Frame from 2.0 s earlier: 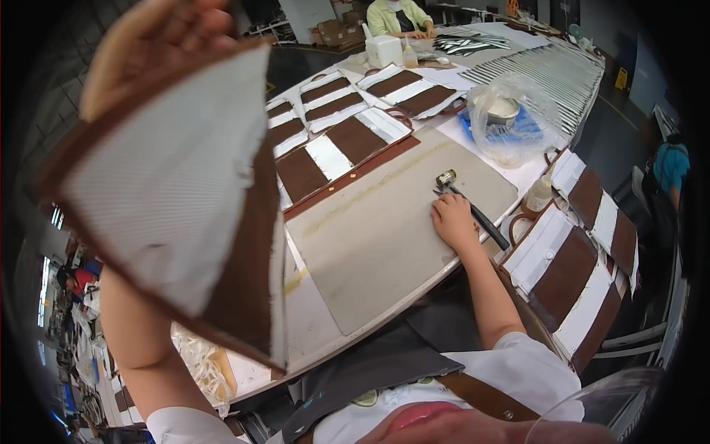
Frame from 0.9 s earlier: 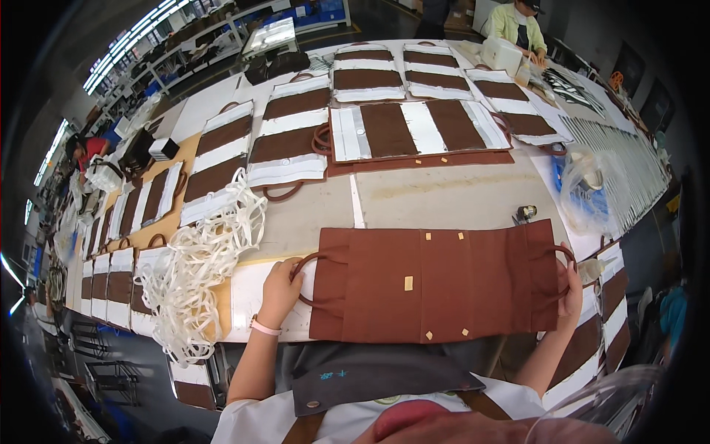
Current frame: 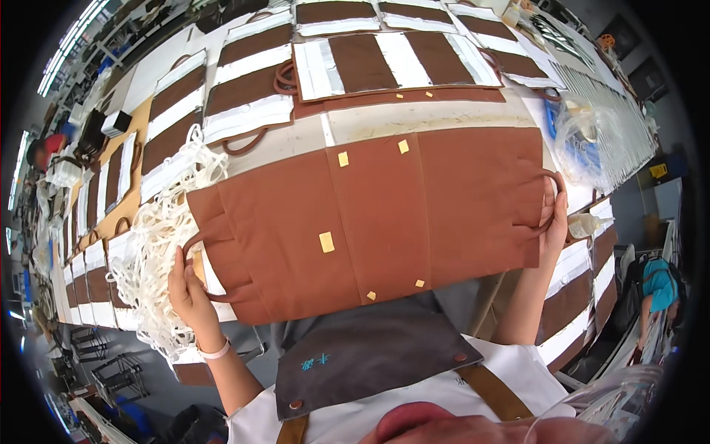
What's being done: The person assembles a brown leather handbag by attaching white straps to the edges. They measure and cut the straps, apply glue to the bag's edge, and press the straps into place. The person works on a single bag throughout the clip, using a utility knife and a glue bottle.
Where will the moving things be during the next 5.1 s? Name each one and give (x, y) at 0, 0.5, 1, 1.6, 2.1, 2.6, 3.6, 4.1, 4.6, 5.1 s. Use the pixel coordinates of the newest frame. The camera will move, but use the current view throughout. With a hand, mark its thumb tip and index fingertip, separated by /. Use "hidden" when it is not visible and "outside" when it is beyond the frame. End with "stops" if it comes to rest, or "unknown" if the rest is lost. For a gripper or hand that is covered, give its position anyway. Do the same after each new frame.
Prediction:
brown leather bag panel with handles: (384, 216) (384, 237) (381, 237) (381, 237) (384, 237) (391, 210) (386, 227) (417, 203) (408, 44) (396, 61)
left hand: (188, 270)/(178, 248) (297, 259)/(290, 225) (300, 249)/(283, 214) (301, 245)/(281, 208) (238, 259)/(228, 238) (147, 242)/(143, 232) (225, 255)/(227, 242) (200, 205)/(202, 186) (258, 57)/(262, 74) (278, 72)/(272, 77)
right hand: (563, 195)/(555, 174) (469, 192)/(471, 166) (435, 188)/(445, 159) (436, 184)/(448, 157) (493, 193)/(492, 170) (555, 146)/(562, 128) (518, 191)/(511, 185) (576, 146)/(571, 139) (533, 39)/(526, 36) (502, 73)/(503, 80)

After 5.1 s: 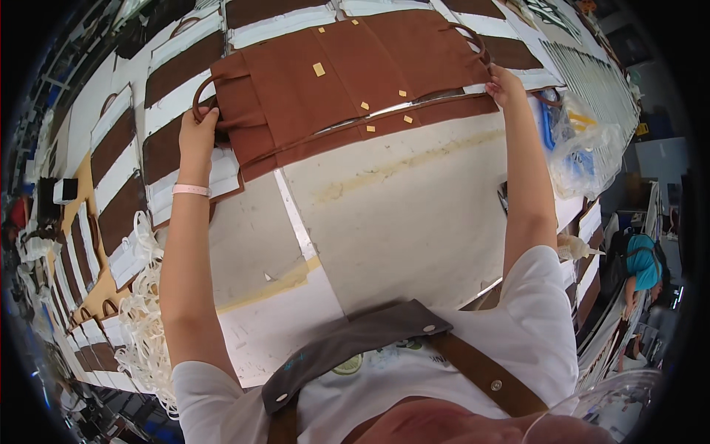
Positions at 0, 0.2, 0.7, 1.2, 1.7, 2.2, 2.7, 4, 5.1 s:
brown leather bag panel with handles: (361, 64) (363, 64) (363, 65) (374, 72) (371, 71) (375, 76) (390, 74) hidden (374, 79)
brown leather bag panel with white lining: (172, 108) (172, 108) (172, 108) (172, 108) (172, 108) (172, 108) (172, 108) hidden (360, 286)
left hand: (214, 108)/(210, 112) (219, 106)/(210, 103) (226, 112)/(221, 100) (226, 107)/(222, 101) (220, 108)/(226, 107) (228, 109)/(236, 106) (200, 156)/(190, 158) unknown
right hand: (490, 64)/(490, 71) (487, 55)/(487, 60) (471, 49)/(473, 57) (493, 71)/(495, 69) (494, 79)/(497, 80) (499, 85)/(495, 80) (494, 95)/(500, 92) (342, 246)/(309, 260) (478, 186)/(474, 185)

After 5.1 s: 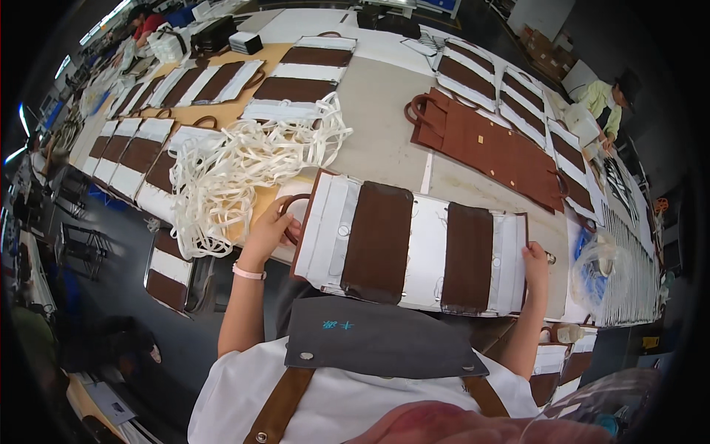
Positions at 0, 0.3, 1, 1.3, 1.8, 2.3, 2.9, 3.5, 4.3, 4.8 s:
brown leather bag panel with white lining: (427, 253) (422, 245) stops
white strap: hidden hidden hidden hidden hidden hidden hidden hidden (339, 146) (387, 131)
left hand: (291, 214)/(294, 198) (283, 198)/(286, 186) (288, 146)/(288, 135) (310, 147)/(312, 138) (314, 154)/(315, 138) (319, 157)/(304, 128) (320, 160)/(302, 125) (320, 162)/(302, 126) (319, 156)/(291, 125) (315, 158)/(292, 125)
right hand: (523, 248)/(520, 247) (518, 249)/(516, 248) (413, 206)/(415, 186) (372, 177)/(369, 164) (345, 125)/(338, 120) (397, 90)/(392, 89) (346, 128)/(348, 121) (327, 147)/(317, 127) (352, 181)/(352, 175) (464, 145)/(460, 143)

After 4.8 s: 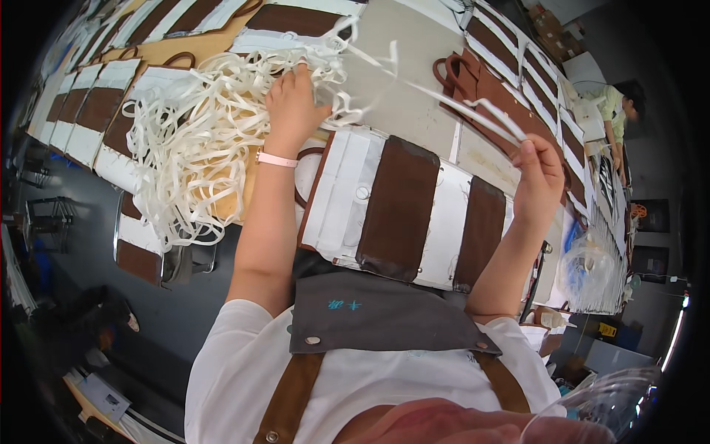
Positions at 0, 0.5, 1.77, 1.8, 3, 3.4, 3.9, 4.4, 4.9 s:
white strap: (438, 98) (622, 244) (494, 257) (493, 258) (487, 270) (468, 256) (466, 242) (464, 229) (464, 218)
left hand: (325, 107)/(300, 63) (316, 98)/(300, 67) (483, 214)/(475, 226) (480, 212)/(472, 226) (342, 179)/(371, 176) (264, 148)/(280, 137) (246, 124)/(255, 116) (254, 111)/(269, 100) (224, 110)/(242, 118)
right hand: (528, 143)/(522, 138) (645, 251)/(645, 237) (499, 262)/(490, 273) (498, 262)/(488, 272) (515, 289)/(508, 291) (518, 286)/(512, 290) (525, 273)/(517, 279) (526, 264)/(516, 267) (532, 261)/(533, 258)

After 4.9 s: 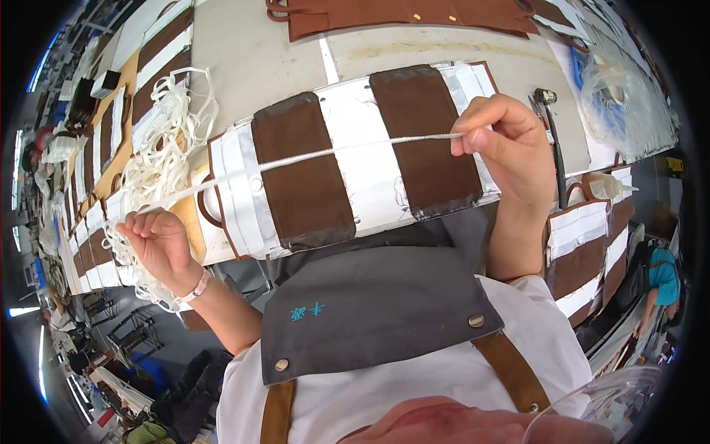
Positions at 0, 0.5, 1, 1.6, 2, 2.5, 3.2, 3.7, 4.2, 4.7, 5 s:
white strap: (300, 159) (300, 152) (308, 138) (330, 121) (357, 123) (369, 128) (360, 126) (354, 89) stops
left hand: (117, 228)/(125, 225) (123, 217)/(130, 203) (144, 200)/(160, 184) (211, 170)/(210, 153) (260, 157)/(251, 125) (270, 147)/(266, 142) (275, 161)/(272, 153) (273, 175)/(258, 146) (272, 171)/(254, 144) stops
right hand: (468, 139)/(463, 133) (474, 140)/(472, 131) (491, 125)/(492, 116) (503, 102)/(500, 93) (491, 95)/(490, 92) (494, 101)/(493, 97) (300, 158)/(292, 142) (262, 129)/(270, 133) stops

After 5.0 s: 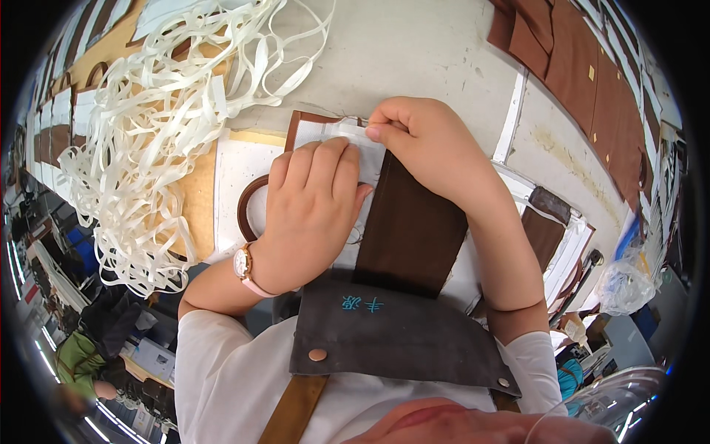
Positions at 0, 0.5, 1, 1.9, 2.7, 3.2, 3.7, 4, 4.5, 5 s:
brown leather bag panel with white lining: (470, 239) (470, 239) (470, 239) (473, 236) (479, 241) (479, 243) (481, 245) (481, 245) (486, 240) (490, 240)
white strap: (535, 211) (534, 208) (519, 198) (505, 194) (477, 163) (475, 163) (475, 165) (474, 165) (496, 180) (496, 183)
left hand: (358, 190)/(356, 146) (357, 190)/(356, 141) (355, 190)/(357, 134) (361, 183)/(365, 132) (384, 198)/(382, 138) (383, 192)/(390, 136) (390, 189)/(394, 131) (390, 191)/(393, 131) (424, 220)/(427, 140) (426, 223)/(427, 139)
right hand: (374, 128)/(380, 136) (373, 128)/(379, 136) (425, 163)/(405, 146) (416, 158)/(399, 138) (476, 177)/(461, 157) (471, 175)/(460, 158) (471, 176)/(459, 159) (470, 175)/(458, 157) (509, 198)/(502, 179) (517, 203)/(511, 190)

